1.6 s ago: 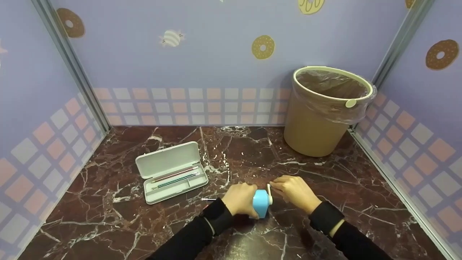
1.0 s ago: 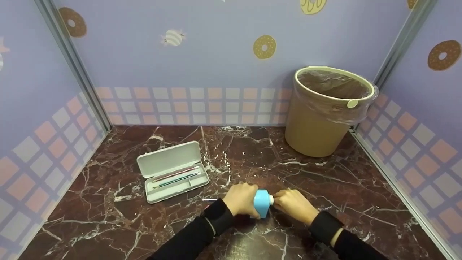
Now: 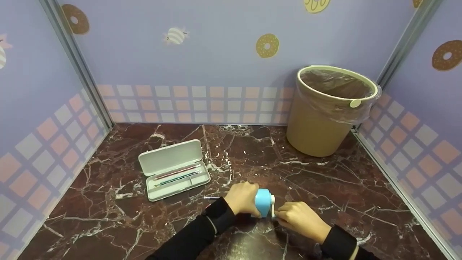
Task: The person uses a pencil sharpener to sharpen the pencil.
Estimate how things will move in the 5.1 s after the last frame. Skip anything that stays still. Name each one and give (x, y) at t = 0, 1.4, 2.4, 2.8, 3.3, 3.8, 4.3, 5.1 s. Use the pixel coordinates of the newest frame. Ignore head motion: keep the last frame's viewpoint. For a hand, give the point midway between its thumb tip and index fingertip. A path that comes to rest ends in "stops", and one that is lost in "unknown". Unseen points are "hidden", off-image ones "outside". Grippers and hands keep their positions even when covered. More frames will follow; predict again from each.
right hand: (276, 215) (275, 186) (272, 195) (273, 205) (273, 209) (275, 214) (275, 216) (276, 192)

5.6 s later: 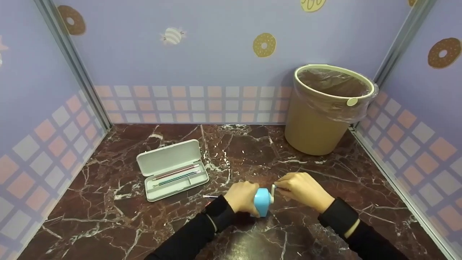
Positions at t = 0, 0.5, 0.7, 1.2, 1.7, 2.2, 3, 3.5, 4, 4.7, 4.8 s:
right hand: (273, 185) (271, 181) (271, 183) (274, 199) (272, 205) (273, 212) (276, 208) (276, 191) (273, 182) (271, 195) (273, 199)

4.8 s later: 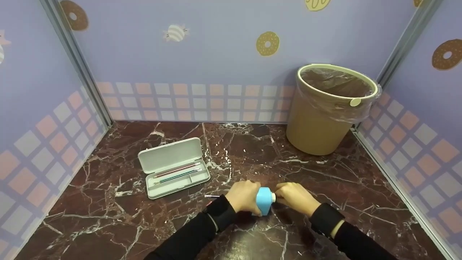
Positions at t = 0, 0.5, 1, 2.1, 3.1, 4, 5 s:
right hand: (274, 198) (274, 205) (274, 212) (278, 202) (271, 189) (276, 215) (277, 189)

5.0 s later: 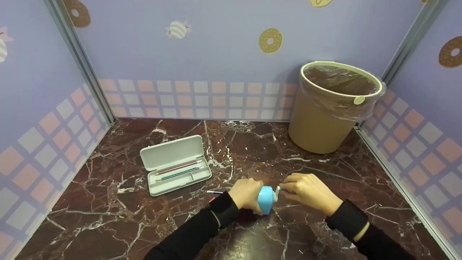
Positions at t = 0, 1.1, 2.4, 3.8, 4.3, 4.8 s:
right hand: (279, 187) (278, 200) (280, 209) (274, 181) (276, 201) (275, 205)

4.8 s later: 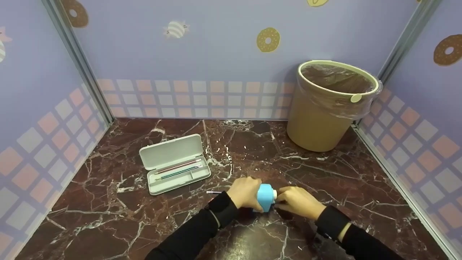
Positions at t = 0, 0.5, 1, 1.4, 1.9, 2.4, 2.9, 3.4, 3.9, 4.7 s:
dark blue pencil: (219, 192) (219, 192) (219, 192) (219, 192) (219, 192) (219, 192) (239, 193) stops
left hand: (257, 197) (257, 197) (257, 197) (258, 197) (257, 198) (242, 190) (220, 191) (217, 190) (213, 189) (211, 189)
right hand: (274, 203) (273, 202) (265, 191) stops

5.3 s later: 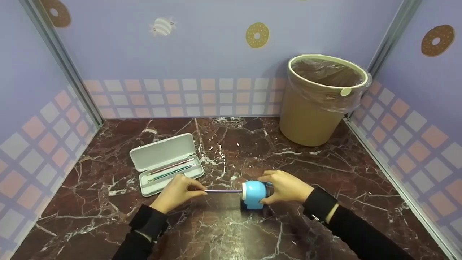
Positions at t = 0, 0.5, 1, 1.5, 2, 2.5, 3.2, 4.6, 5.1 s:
dark blue pencil: (225, 191) (225, 191) (202, 189) (206, 185) (224, 170) (254, 155) (262, 148) (260, 152) (248, 160)
left hand: (204, 189) (203, 189) (182, 191) (188, 190) (206, 180) (236, 171) (247, 168) (248, 171) (241, 167)
right hand: (255, 189) (256, 190) (260, 189) (257, 188) (257, 188) (256, 187) (256, 185) (254, 159) (255, 164)

